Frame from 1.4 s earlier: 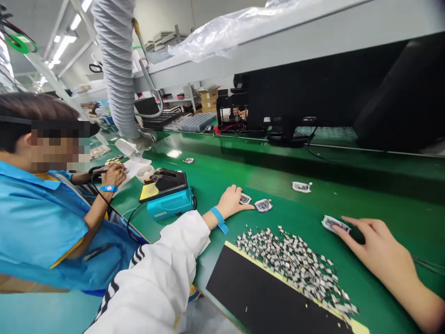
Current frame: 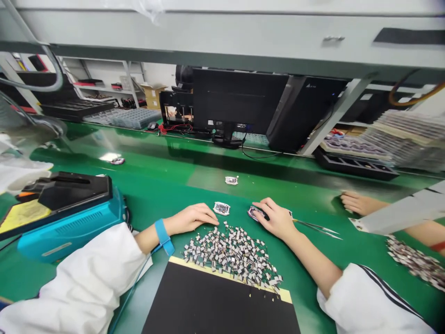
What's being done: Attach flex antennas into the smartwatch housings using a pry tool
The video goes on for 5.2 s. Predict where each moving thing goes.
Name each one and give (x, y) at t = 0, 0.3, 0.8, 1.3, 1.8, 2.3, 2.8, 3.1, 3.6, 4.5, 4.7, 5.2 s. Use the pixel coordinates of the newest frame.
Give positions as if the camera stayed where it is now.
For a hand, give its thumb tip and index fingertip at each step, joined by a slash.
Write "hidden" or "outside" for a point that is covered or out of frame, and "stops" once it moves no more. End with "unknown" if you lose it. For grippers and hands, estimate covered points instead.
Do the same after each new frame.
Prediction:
purple smartwatch housing: (255, 213) (256, 213) (267, 214) stops
black pry tool: hidden hidden hidden hidden hidden hidden hidden hidden hidden (245, 204) (243, 203) (236, 208)
left hand: (212, 217)/(220, 224) (215, 229)/(219, 232) (213, 226)/(215, 227) (217, 209)/(219, 210) (219, 207)/(222, 207) (221, 211)/(223, 211) stops
right hand: (256, 210)/(254, 203) (255, 212)/(254, 207) (260, 214)/(258, 207) (224, 205)/(226, 207) (224, 215)/(223, 199) (223, 216)/(222, 202) (224, 215)/(222, 203) (224, 215)/(223, 203) (224, 215)/(223, 203) (237, 204)/(231, 197) (237, 205)/(234, 199) (232, 213)/(229, 207)

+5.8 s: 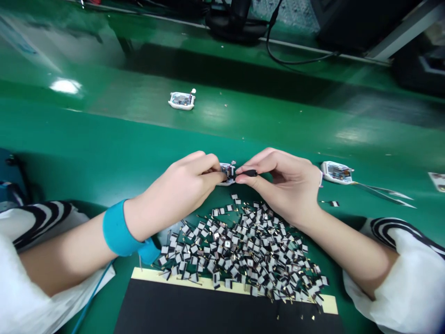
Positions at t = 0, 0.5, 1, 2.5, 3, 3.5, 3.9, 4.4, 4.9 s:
white smartwatch housing: (227, 173) (225, 173) (226, 173) (222, 182) (222, 184) (227, 183) (228, 179) (223, 178) (223, 180)
left hand: (222, 178)/(219, 185) (222, 179)/(220, 184) (220, 179)/(218, 188) (221, 197)/(230, 149) (221, 199)/(226, 144) (222, 199)/(224, 143) (222, 194)/(217, 131) (222, 196)/(219, 147) (224, 197)/(222, 150)
right hand: (235, 181)/(250, 183) (234, 182)/(248, 187) (231, 180)/(252, 187) (232, 177)/(227, 177) (224, 178)/(224, 181) (235, 170)/(218, 176) (227, 165)/(227, 170) (227, 168)/(228, 176) (223, 172)/(224, 171)

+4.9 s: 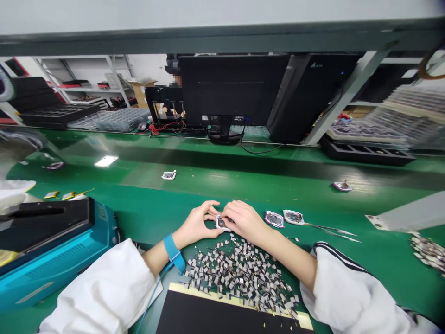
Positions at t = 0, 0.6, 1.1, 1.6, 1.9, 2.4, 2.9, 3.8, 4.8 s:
white smartwatch housing: (222, 223) (200, 191) (189, 184) (177, 178) stops
white smartwatch housing: (168, 174) (168, 174) (164, 177) (221, 215) (220, 216) (214, 213) (218, 218) stops
left hand: (223, 232)/(220, 206) (203, 192)/(200, 183) (175, 216)/(184, 213) (191, 262)/(200, 256) (189, 264)/(195, 267) (190, 223)/(196, 219) (215, 216)/(219, 218) (219, 219)/(220, 219) (219, 219)/(220, 220)
right hand: (222, 218)/(223, 218) (195, 179)/(191, 174) (161, 181)/(164, 175) (226, 224)/(220, 214) (222, 224)/(218, 217) (218, 224)/(214, 209) (218, 223)/(216, 209) stops

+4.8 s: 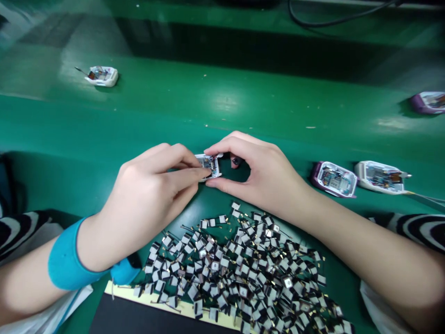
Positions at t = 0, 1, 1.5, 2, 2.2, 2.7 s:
black pry tool: hidden (245, 155) (237, 189) (229, 161) (225, 170) (223, 164)
left hand: (204, 179)/(208, 178) (204, 179)/(210, 175) (198, 176)/(209, 177) stops
right hand: (210, 181)/(206, 159) (240, 154)/(221, 145) (242, 189)/(225, 187) (210, 167)/(224, 172) (211, 173)/(222, 180) (209, 169)/(229, 183)

